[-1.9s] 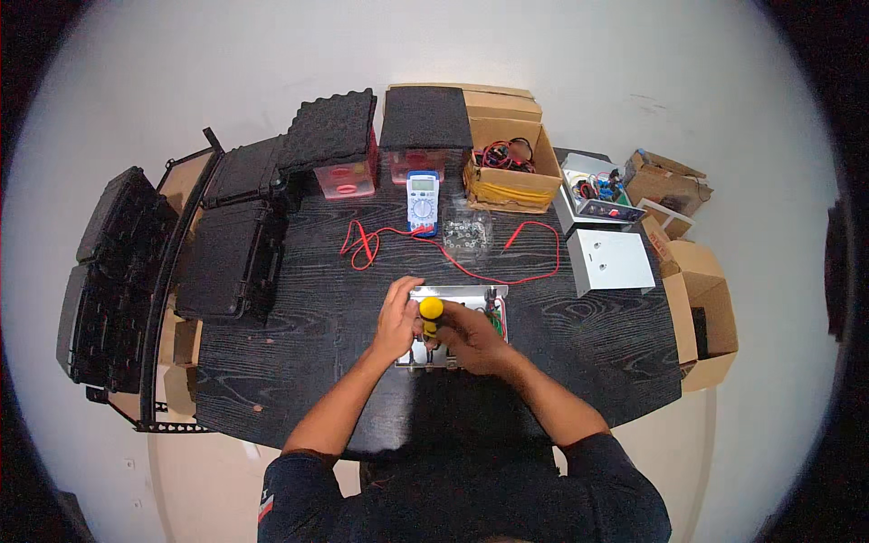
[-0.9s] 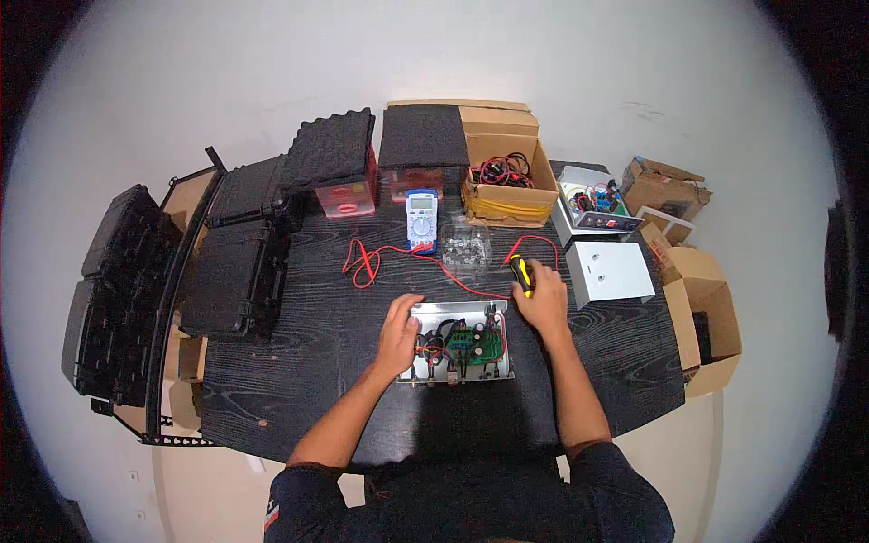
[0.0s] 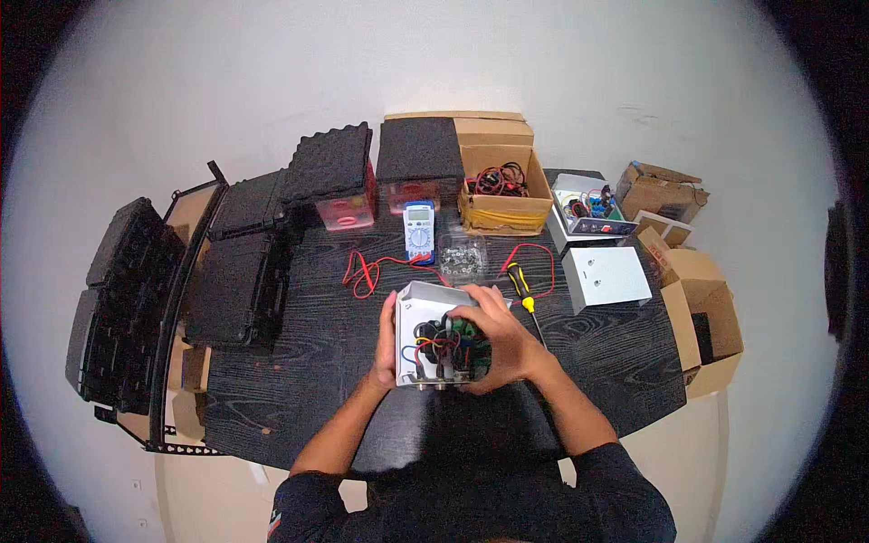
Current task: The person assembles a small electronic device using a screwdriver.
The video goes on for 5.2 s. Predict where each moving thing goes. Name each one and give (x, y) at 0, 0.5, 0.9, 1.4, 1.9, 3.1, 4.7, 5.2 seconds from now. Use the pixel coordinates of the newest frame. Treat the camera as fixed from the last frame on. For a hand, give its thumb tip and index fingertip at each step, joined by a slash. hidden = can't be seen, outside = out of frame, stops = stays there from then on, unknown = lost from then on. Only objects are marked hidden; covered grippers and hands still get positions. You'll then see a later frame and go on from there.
open metal device chassis with circuit board: (443, 337) (450, 323) (460, 324) stops
left hand: (379, 311)/(416, 290) (459, 378)/(421, 275) (469, 374)/(440, 274) (446, 319)/(444, 307) (443, 311)/(441, 305) (446, 315)/(441, 311) (361, 402)/(349, 397) (438, 253)/(436, 250)
right hand: (470, 382)/(452, 313) (466, 370)/(479, 292) (459, 357)/(470, 289) (462, 355)/(471, 284) (461, 360)/(462, 288) stops

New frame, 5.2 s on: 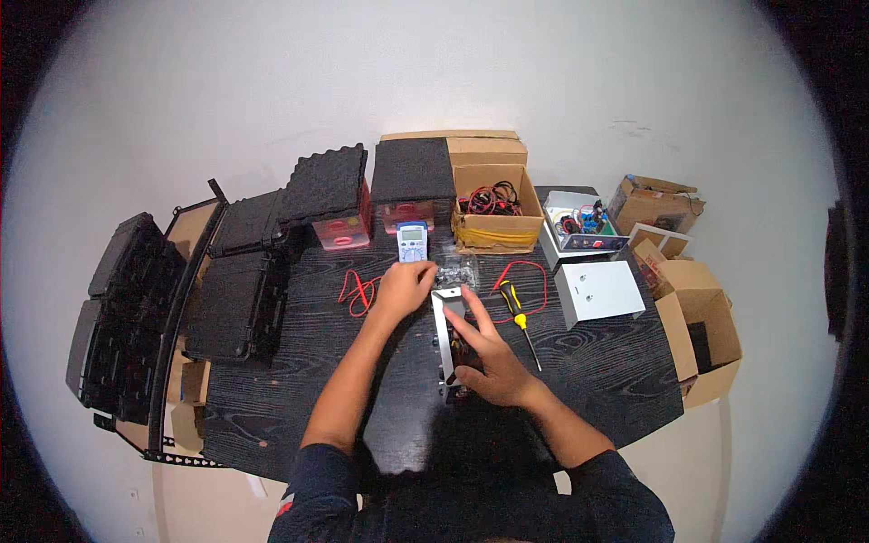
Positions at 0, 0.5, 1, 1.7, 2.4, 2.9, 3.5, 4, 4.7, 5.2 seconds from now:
open metal device chassis with circuit board: (449, 342) (450, 342) (452, 343) (451, 342) (452, 343) (452, 342) (451, 343) (451, 341) (421, 347) (435, 362)
left hand: (432, 273)/(431, 271) (438, 378)/(436, 371) (438, 363)/(437, 361) (436, 360)/(435, 362) (439, 361)/(438, 363) (443, 357)/(435, 364) (437, 361)/(434, 366) (416, 285)/(419, 301) (407, 314)/(412, 299) (398, 328)/(401, 324)
right hand: (451, 372)/(450, 308) (454, 369)/(450, 308) (457, 367)/(452, 309) (460, 369)/(450, 307) (459, 369)/(451, 308) (460, 369)/(451, 308) (459, 369)/(451, 309) (454, 368)/(451, 310) (457, 400)/(444, 312) (472, 397)/(443, 335)

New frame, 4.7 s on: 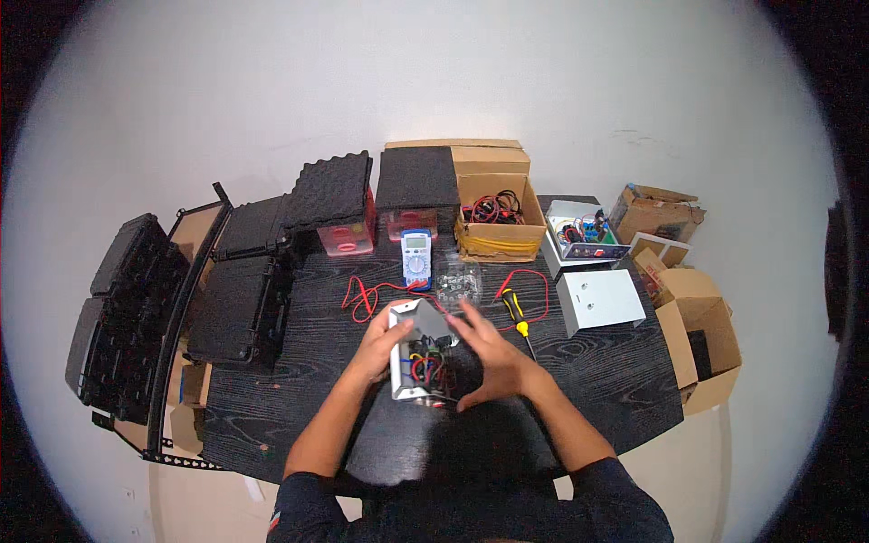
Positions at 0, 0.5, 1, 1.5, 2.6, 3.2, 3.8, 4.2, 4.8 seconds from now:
open metal device chassis with circuit board: (425, 353) (438, 368) (457, 372) stops
left hand: (411, 320)/(416, 304) (401, 333)/(404, 329) (413, 342)/(414, 339) (413, 342)/(414, 338) (418, 349)/(420, 343) (421, 352)/(419, 345) (431, 374)/(432, 363) (429, 391)/(432, 367) (428, 387)/(432, 371)
right hand: (460, 406)/(448, 318) (474, 403)/(447, 341) (464, 389)/(450, 346) (441, 358)/(440, 345) (425, 346)/(422, 338) (428, 345)/(424, 343) (472, 274)/(466, 268) (456, 313)/(453, 301) (449, 391)/(446, 382)

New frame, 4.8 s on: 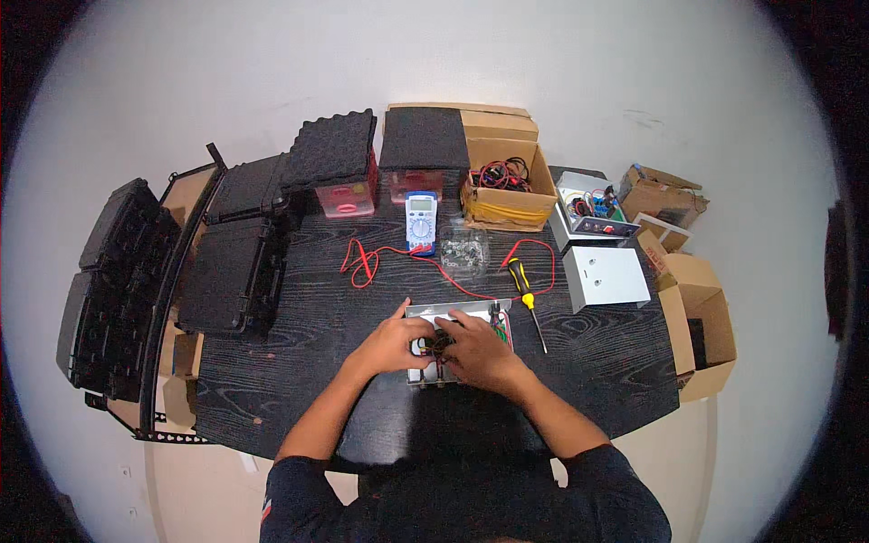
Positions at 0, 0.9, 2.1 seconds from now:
left hand: (428, 358)/(432, 341) (428, 362)/(434, 339) (424, 323)/(421, 307)
right hand: (450, 363)/(447, 353) (449, 357)/(449, 346) (474, 261)/(472, 255)

